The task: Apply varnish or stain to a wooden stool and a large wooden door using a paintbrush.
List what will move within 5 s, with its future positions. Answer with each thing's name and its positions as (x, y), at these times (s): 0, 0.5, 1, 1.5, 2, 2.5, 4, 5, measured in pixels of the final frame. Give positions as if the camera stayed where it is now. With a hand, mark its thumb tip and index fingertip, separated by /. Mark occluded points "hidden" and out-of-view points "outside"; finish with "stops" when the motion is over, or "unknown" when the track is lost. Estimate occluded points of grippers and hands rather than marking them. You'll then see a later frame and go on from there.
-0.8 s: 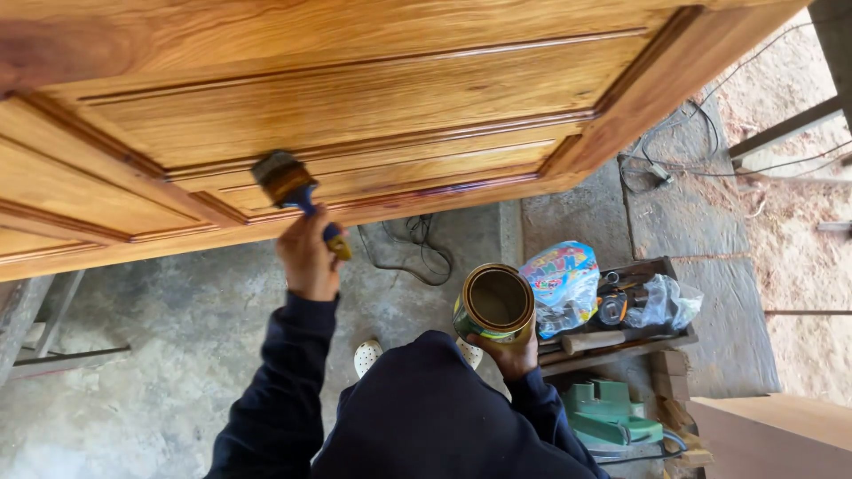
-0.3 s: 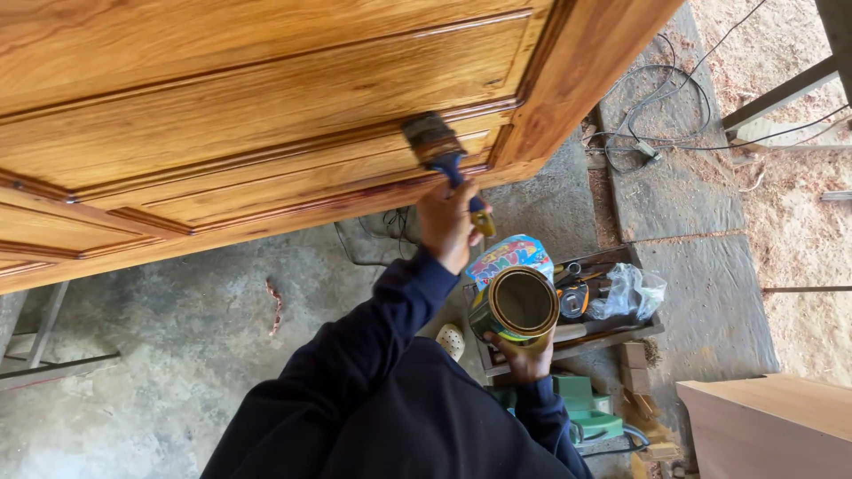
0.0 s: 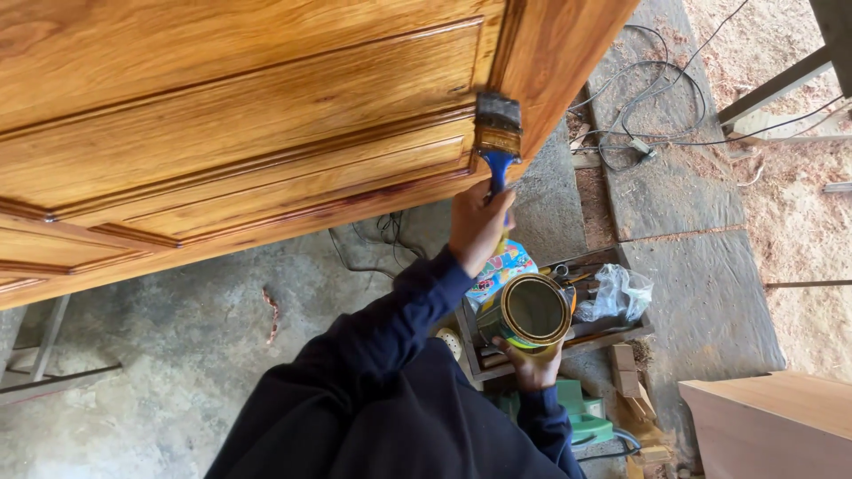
blue-handled paintbrush: (498, 154) (466, 92) (466, 118) (464, 130) (466, 157) (466, 157) (484, 127) (469, 95)
open varnish can: (528, 314) (521, 308) (521, 314) (526, 316) (519, 312) (516, 316) (505, 316) (500, 317)
left hand: (507, 190)/(507, 197) (451, 144)/(441, 97) (448, 163)/(444, 124) (444, 171)/(442, 140) (448, 178)/(442, 174) (455, 176)/(445, 174) (470, 162)/(469, 131) (483, 166)/(449, 116)
right hand: (498, 342)/(538, 309) (493, 339)/(528, 308) (492, 343)/(530, 312) (496, 345)/(533, 314) (490, 342)/(527, 309) (488, 347)/(529, 313) (480, 346)/(519, 310) (476, 351)/(515, 310)

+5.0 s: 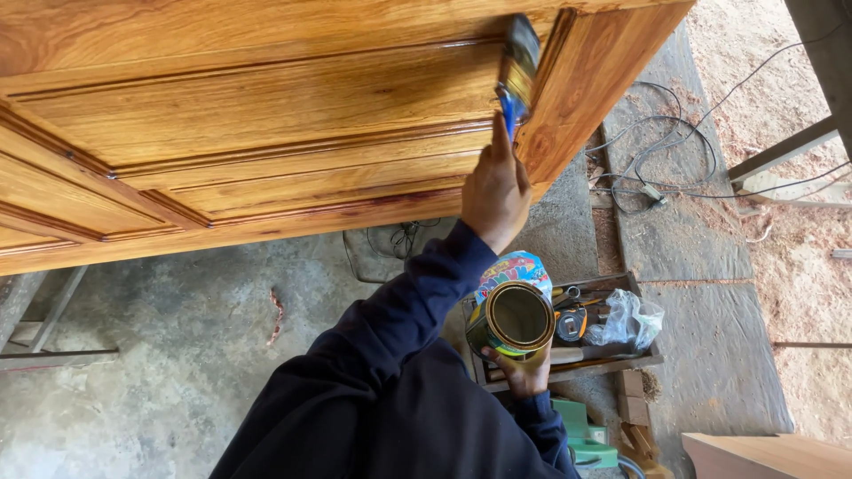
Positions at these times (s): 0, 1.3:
blue-handled paintbrush: (513, 96) (510, 176)
left hand: (517, 162)/(492, 114) (497, 202)/(499, 196)

